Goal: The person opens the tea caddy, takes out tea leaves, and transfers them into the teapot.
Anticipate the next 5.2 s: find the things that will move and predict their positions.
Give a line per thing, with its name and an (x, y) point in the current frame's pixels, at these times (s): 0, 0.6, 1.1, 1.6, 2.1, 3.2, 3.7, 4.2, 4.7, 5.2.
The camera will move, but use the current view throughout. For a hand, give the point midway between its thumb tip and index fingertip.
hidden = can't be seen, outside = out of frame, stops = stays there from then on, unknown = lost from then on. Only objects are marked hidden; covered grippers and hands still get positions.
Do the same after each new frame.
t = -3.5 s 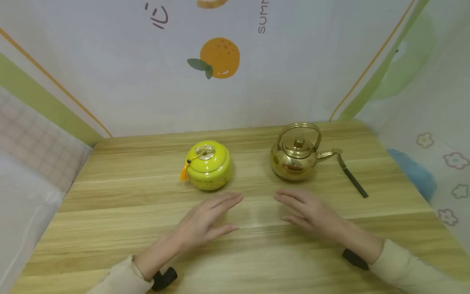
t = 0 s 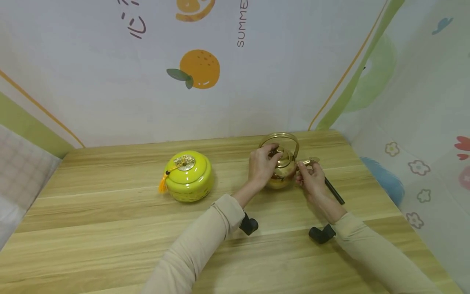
gold teapot lid: (283, 158) (282, 158) (282, 157) (282, 157) (282, 156) (263, 191) (257, 207) (256, 214) stops
left hand: (278, 148) (278, 149) (278, 148) (278, 148) (277, 148) (260, 187) (255, 204) (254, 210) stops

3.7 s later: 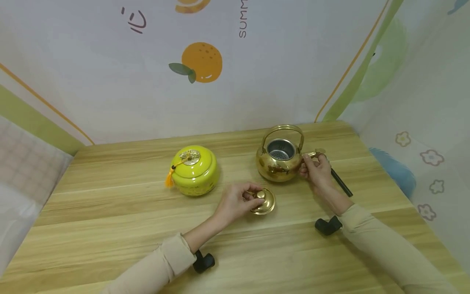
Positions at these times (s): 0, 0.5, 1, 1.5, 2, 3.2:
gold teapot lid: (262, 201) (261, 208) (262, 210) (262, 210) (261, 211) (258, 208)
left hand: (260, 197) (259, 204) (260, 206) (260, 207) (260, 208) (216, 191)
right hand: (303, 153) (304, 154) (304, 154) (303, 154) (303, 154) (297, 165)

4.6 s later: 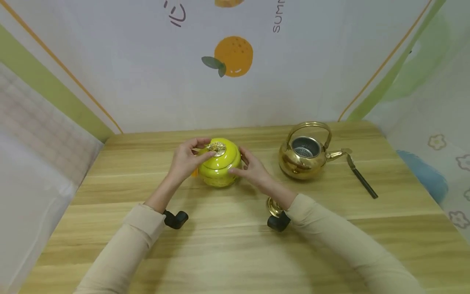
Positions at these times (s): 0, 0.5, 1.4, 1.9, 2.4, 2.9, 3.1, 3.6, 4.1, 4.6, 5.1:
yellow tea caddy lid with tassel: (218, 153) (219, 153) (219, 153) (219, 152) (204, 150) (177, 183) (176, 194) (179, 204) (181, 207) stops
left hand: (209, 147) (213, 146) (213, 147) (211, 145) (192, 142) (170, 177) (169, 188) (173, 200) (175, 204) (176, 205) (177, 184)

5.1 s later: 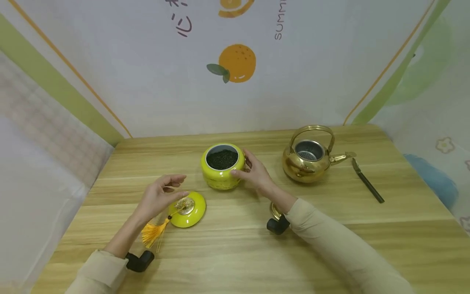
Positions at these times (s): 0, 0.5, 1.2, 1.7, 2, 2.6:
dark-handled tea scoop: (366, 180) (366, 180) (365, 180) (371, 179) (398, 151) (287, 139)
left hand: (183, 185) (200, 162) (206, 160) unknown
right hand: (235, 159) (272, 175) (371, 190) (382, 193) (403, 170) (304, 146)

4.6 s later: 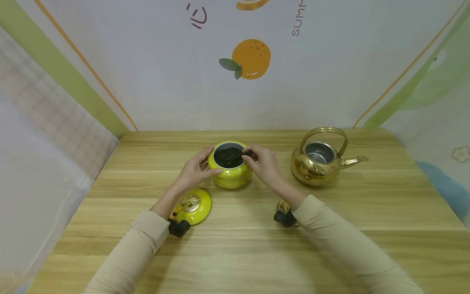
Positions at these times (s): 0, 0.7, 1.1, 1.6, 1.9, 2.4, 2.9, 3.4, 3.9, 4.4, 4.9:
dark-handled tea scoop: (245, 153) (243, 156) (242, 155) (243, 155) (243, 155) (248, 155) (254, 154) (270, 149) (316, 152) (354, 158) (351, 159)
scoopful of dark tea leaves: hidden hidden hidden hidden hidden (231, 154) (235, 152) (245, 144) (288, 144) (324, 148) (325, 150)
right hand: (239, 155) (236, 158) (235, 156) (237, 155) (237, 156) (246, 155) (259, 152) (282, 149) (332, 155) (371, 162) (366, 162)

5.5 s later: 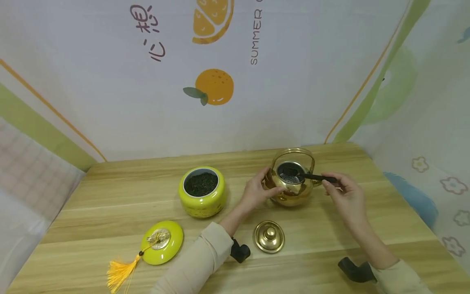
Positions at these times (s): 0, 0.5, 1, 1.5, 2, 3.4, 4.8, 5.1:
dark-handled tea scoop: (311, 176) (309, 178) (311, 179) (306, 178) (225, 174) (212, 177) stops
left hand: (274, 176) (273, 177) (273, 177) (247, 184) (174, 185) (182, 187) stops
right hand: (321, 179) (314, 181) (316, 184) (318, 180) (236, 171) (205, 178) stops

